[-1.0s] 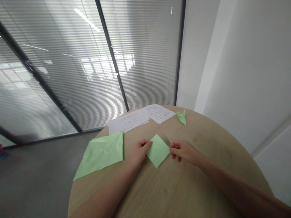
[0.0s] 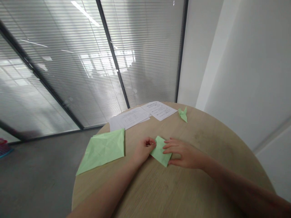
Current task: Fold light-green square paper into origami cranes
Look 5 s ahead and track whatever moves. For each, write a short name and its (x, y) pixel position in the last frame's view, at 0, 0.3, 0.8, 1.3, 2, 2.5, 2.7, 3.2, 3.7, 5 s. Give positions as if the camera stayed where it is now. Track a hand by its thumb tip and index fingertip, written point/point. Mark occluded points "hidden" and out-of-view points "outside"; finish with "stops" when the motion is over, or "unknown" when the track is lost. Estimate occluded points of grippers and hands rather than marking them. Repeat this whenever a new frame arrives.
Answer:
light-green partly folded origami paper: (161, 151) (161, 151) (165, 156) (167, 159) (168, 159) (169, 160) (169, 160) (169, 160) (169, 160) (165, 153)
left hand: (157, 145)/(154, 145) (157, 145)/(157, 145) (158, 152)/(163, 150) (159, 161)/(168, 152) (163, 163)/(168, 158) (160, 153)/(160, 152) (163, 158)/(158, 158) (160, 156)/(157, 155) (163, 153)/(161, 145) (162, 146)/(158, 151)
right hand: (168, 164)/(163, 156) (168, 165)/(162, 158) (168, 158)/(169, 163) (166, 160)/(169, 160) (167, 157)/(167, 158) (169, 156)/(171, 157) (168, 155)/(171, 156) (170, 156)/(169, 148) (168, 150)/(173, 150) (165, 149)/(164, 150)

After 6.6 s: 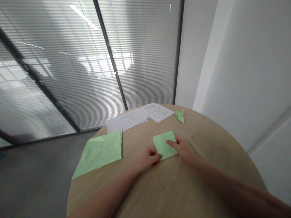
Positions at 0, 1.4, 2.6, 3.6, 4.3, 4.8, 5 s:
light-green partly folded origami paper: (165, 145) (161, 149) (158, 145) stops
left hand: (163, 156)/(159, 162) (161, 146)/(161, 146) (156, 142)/(158, 146) stops
right hand: (167, 140)/(164, 143) (163, 149)/(161, 145) (165, 146)/(162, 140) (165, 145)/(163, 139) (166, 146)/(162, 142) (165, 147)/(162, 143) (167, 141)/(165, 139)

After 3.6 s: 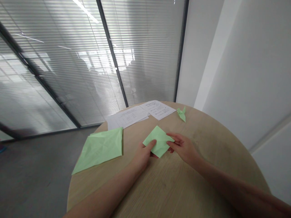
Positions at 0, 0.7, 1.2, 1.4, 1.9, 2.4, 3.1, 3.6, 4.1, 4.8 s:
right hand: (166, 143)/(164, 137) (166, 143)/(163, 140) (165, 144)/(163, 140) (168, 139)/(165, 137) (165, 142)/(165, 147) (165, 144)/(168, 149) (169, 142)/(169, 145) (169, 146)/(169, 148) (164, 147)/(167, 148) (164, 145)/(165, 150)

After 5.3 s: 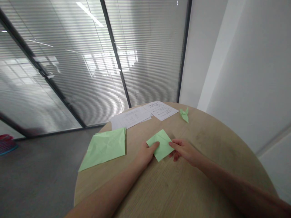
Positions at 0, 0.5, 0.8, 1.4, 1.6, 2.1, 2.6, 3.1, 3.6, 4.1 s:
light-green partly folded origami paper: (161, 145) (163, 147) (164, 149) (165, 150) (166, 151) (167, 153) (168, 157) (165, 148) stops
left hand: (160, 142)/(162, 143) (161, 144)/(163, 146) (162, 145)/(163, 149) (164, 147)/(165, 151) (164, 148)/(165, 152) (166, 150)/(166, 155) (167, 153)/(168, 156) (160, 142)/(158, 137) (157, 140)/(159, 136) (163, 142)/(162, 139)
right hand: (167, 144)/(167, 149) (168, 146)/(172, 149) (166, 145)/(166, 148) (166, 146)/(164, 146) (167, 146)/(163, 145) (166, 145)/(165, 146) (166, 146)/(170, 149) (168, 143)/(171, 145) (167, 142)/(163, 133) (166, 141)/(165, 138)

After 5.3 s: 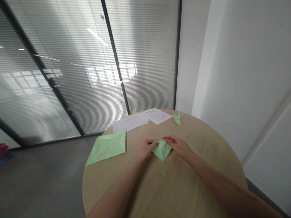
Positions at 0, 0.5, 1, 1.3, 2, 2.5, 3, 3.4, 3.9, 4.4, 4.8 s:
light-green partly folded origami paper: (162, 150) (163, 154) (162, 151) (164, 151) (164, 157) (163, 153) (162, 151) (163, 149) (161, 150) (161, 147) (161, 147)
left hand: (160, 143)/(159, 147) (161, 145)/(161, 149) (159, 142)/(158, 149) (159, 140)/(158, 148) (162, 147)/(162, 150) (160, 144)/(156, 148) (158, 142)/(155, 147) (157, 142)/(159, 138) (158, 141)/(158, 146) (154, 141)/(154, 141) (157, 140)/(159, 144)
right hand: (165, 140)/(162, 140) (163, 145)/(165, 148) (164, 142)/(165, 149) (165, 141)/(165, 146) (164, 147)/(166, 150) (164, 145)/(169, 148) (165, 142)/(168, 147) (166, 140)/(166, 145) (164, 142)/(162, 145) (165, 144)/(167, 144) (165, 144)/(161, 139)

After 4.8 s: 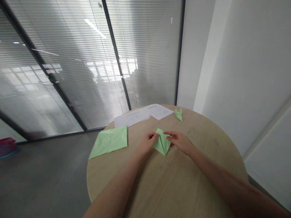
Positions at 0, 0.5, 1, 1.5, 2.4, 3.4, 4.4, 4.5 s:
left hand: (158, 134)/(160, 139) (160, 139)/(159, 139) (157, 146)/(162, 133) (156, 146)/(163, 133) (157, 138)/(161, 134) (157, 132)/(157, 133) (155, 130)/(154, 138) unknown
right hand: (166, 138)/(162, 134) (166, 135)/(166, 137) (164, 140)/(168, 136) (165, 141)/(168, 136) (168, 136)/(167, 132) (163, 136)/(161, 128) (160, 140)/(154, 133) (159, 140)/(154, 134)

